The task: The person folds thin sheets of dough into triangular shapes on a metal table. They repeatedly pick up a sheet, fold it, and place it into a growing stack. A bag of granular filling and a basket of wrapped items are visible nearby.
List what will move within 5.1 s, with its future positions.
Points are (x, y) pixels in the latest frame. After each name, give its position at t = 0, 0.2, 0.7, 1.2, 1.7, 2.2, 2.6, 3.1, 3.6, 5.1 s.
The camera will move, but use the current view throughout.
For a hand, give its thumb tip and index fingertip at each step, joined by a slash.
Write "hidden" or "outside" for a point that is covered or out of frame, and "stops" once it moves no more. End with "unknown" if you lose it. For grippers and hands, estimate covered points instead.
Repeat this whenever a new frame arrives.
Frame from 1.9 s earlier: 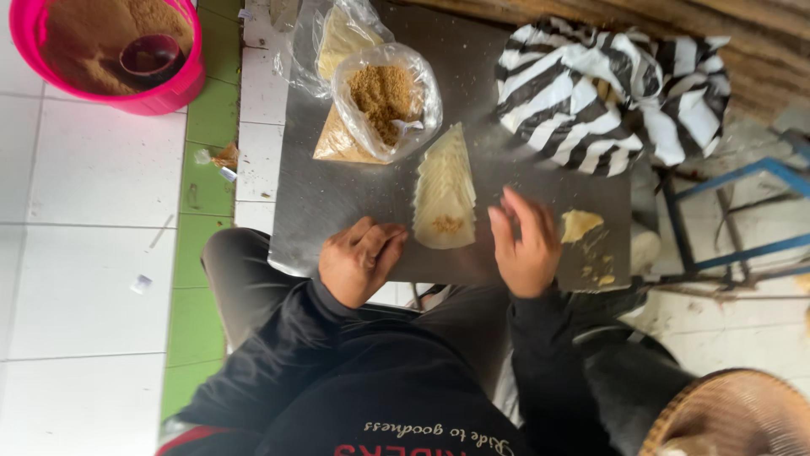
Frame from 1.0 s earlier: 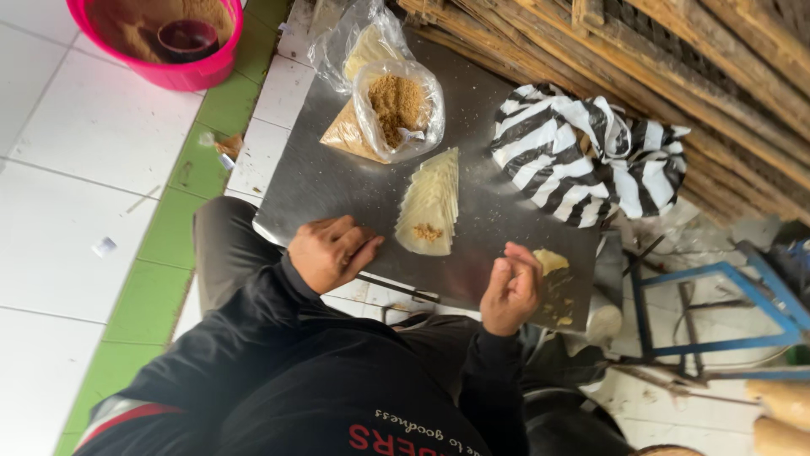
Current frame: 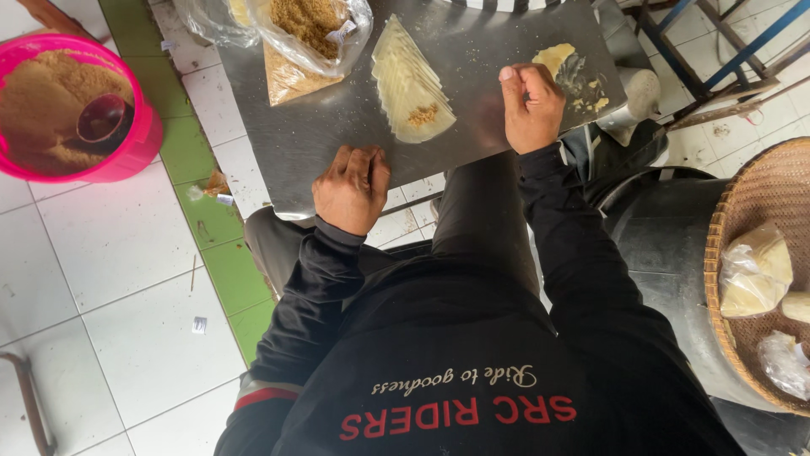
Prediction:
left hand: (380, 153)/(375, 152) (377, 154)/(374, 151) (377, 152)/(373, 150) (376, 148)/(372, 145) (380, 147)/(375, 143) (383, 149)/(379, 147) (396, 142)/(388, 147) (405, 138)/(395, 143) (405, 134)/(396, 138) (420, 125)/(421, 110)
right hand: (505, 70)/(510, 79) (505, 68)/(509, 79) (501, 64)/(505, 75) (504, 65)/(506, 73) (508, 67)/(509, 69) (511, 69)/(512, 71) (482, 82)/(494, 61) (453, 119)/(469, 86) (451, 121)/(467, 87) (439, 127)/(447, 80)

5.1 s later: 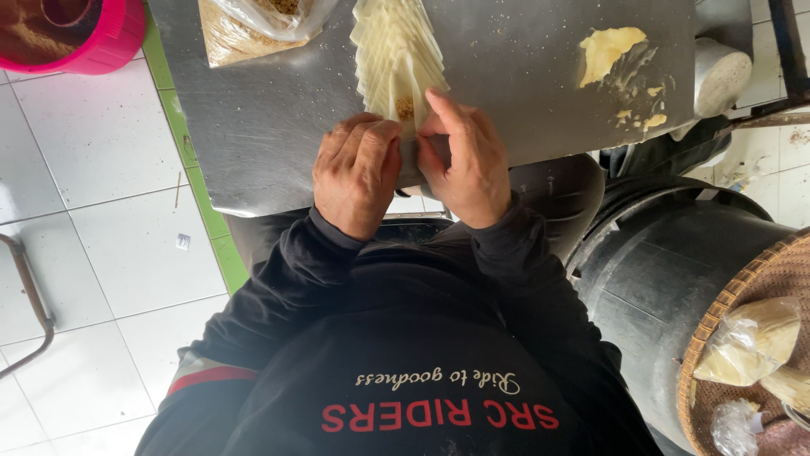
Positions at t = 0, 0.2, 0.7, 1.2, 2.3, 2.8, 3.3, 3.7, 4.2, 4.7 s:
left hand: (395, 137)/(393, 123) (400, 139)/(403, 123) (398, 146)/(413, 111) (399, 148)/(416, 113) (393, 125)/(406, 97) (391, 128)/(401, 98) (390, 112)/(401, 92) (387, 106)/(398, 86) (390, 102)/(401, 80) (395, 106)/(401, 85)
right hand: (424, 136)/(433, 89) (423, 139)/(430, 89) (424, 139)/(420, 90) (423, 145)/(408, 84) (418, 132)/(395, 69) (420, 116)/(384, 63) (419, 102)/(378, 47) (416, 93)/(370, 43) (417, 95)/(386, 41) (417, 117)/(401, 51)

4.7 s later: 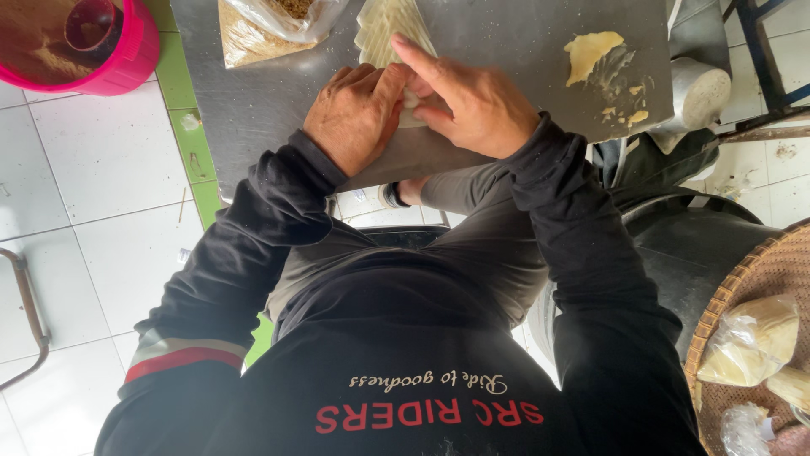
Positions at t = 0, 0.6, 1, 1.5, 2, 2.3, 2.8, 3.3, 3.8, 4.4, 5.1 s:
thin triangular dough wrapper: (409, 94) (408, 85) hidden hidden hidden hidden hidden hidden hidden (382, 64) (384, 43)
left hand: (396, 100)/(402, 79) (398, 103)/(398, 97) (395, 98)/(395, 93) (396, 100)/(400, 90) (399, 94)/(402, 83) (398, 90)/(393, 72) (399, 85)/(394, 72) (396, 80)/(391, 67) (395, 72)/(389, 67) (390, 135)/(383, 107) (388, 140)/(376, 108)
right hand: (417, 110)/(402, 42) (417, 96)/(391, 29) (419, 99)/(389, 52) (422, 96)/(395, 52) (425, 90)/(391, 46) (424, 89)/(386, 45) (417, 85)/(386, 37) (420, 79)/(388, 38) (415, 75)/(385, 31) (399, 87)/(387, 56) (412, 53)/outside

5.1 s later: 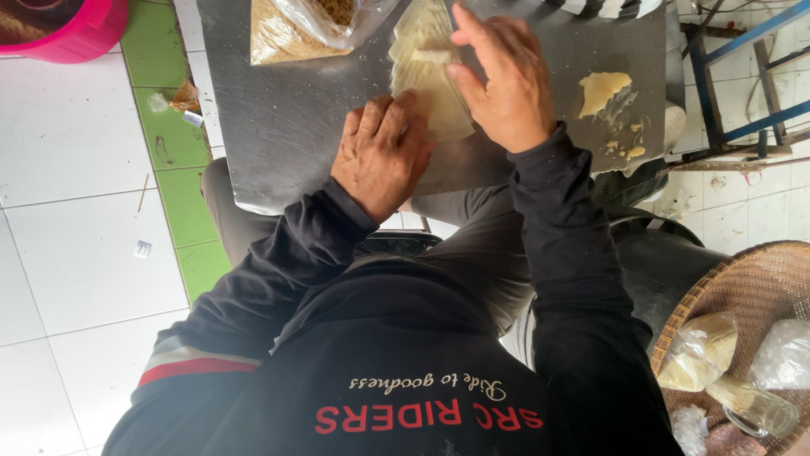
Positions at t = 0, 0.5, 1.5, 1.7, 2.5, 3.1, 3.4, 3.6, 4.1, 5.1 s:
thin triangular dough wrapper: (433, 56) (438, 40) (423, 78) (436, 93) outside outside hidden hidden hidden hidden
small plastic spoon: hidden (388, 1) (388, 1) (388, 1) (388, 1) (388, 1) (388, 1) (388, 1) (367, 7) (363, 7)
black-and-white striped plastic bag: (605, 6) (605, 6) (605, 6) (605, 6) (605, 6) outside outside stops
left hand: (426, 151)/(422, 119) (427, 152)/(420, 118) (423, 101)/(426, 81) (429, 111)/(435, 91) (514, 69)/(553, 41) outside (492, 56)/(507, 9) (415, 113)/(412, 67) (387, 127)/(368, 73) (382, 130)/(365, 87)
right hand: (456, 69)/(462, 7) (456, 52)/(459, 0) (458, 118)/(457, 83) (452, 122)/(472, 84) outside outside outside (504, 42)/(509, 12) (384, 12)/outside (382, 17)/(380, 5)

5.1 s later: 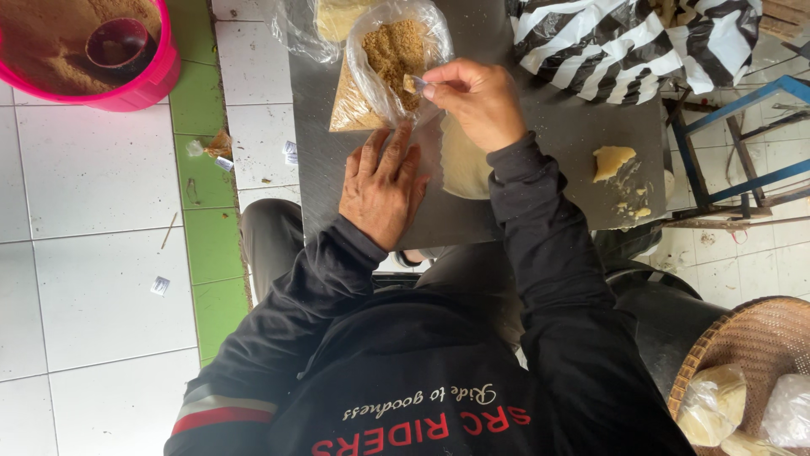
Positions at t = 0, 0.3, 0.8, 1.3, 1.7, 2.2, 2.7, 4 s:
small plastic spoon: (419, 84) (454, 98) (490, 177) (487, 175) (496, 175) (431, 85) (410, 81) (501, 168)
left hand: (423, 180)/(414, 145) (423, 184)/(419, 150) (446, 204)/(452, 185) (448, 205)/(457, 180) (456, 209)/(457, 173) (441, 199)/(446, 172) (442, 196)/(444, 169) (435, 200)/(446, 171)
right hand: (428, 89)/(426, 79) (462, 106)/(460, 95) (496, 171)/(491, 162) (499, 185)/(487, 174) (507, 181)/(497, 170) (442, 80)/(440, 75) (421, 85)/(419, 77) (512, 174)/(502, 162)

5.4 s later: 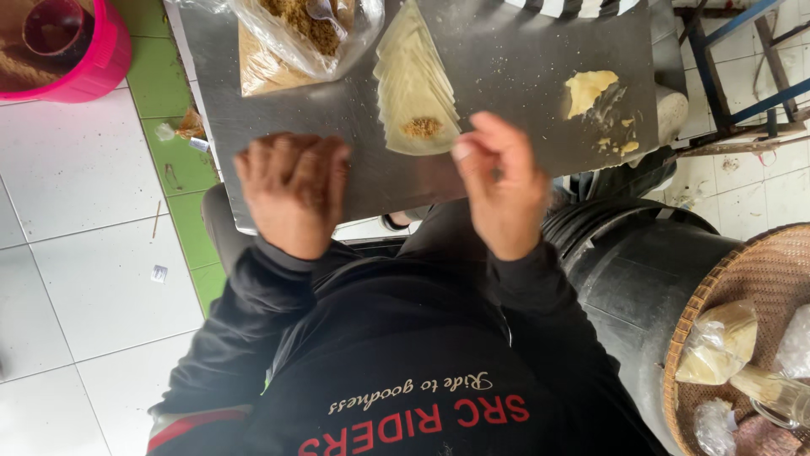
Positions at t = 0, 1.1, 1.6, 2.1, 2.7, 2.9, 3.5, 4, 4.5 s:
thin triangular dough wrapper: (420, 118) (426, 117) (424, 119) (421, 119) (425, 115) (426, 111) (426, 103) (425, 106) (425, 99)
left hand: (345, 147)/(334, 130) (410, 154)/(412, 140) (398, 162)/(410, 141) (403, 133)/(412, 121) (409, 139)/(423, 114) (402, 132)/(426, 106) (405, 118)/(416, 105) (411, 122)/(411, 114) (405, 109)/(408, 106)
right hand: (455, 153)/(468, 122) (446, 149)/(463, 111) (436, 157)/(443, 112) (434, 160)/(433, 102) (442, 126)/(423, 77) (446, 120)/(430, 72) (438, 107)/(426, 58) (437, 125)/(432, 70) (439, 111)/(438, 58)

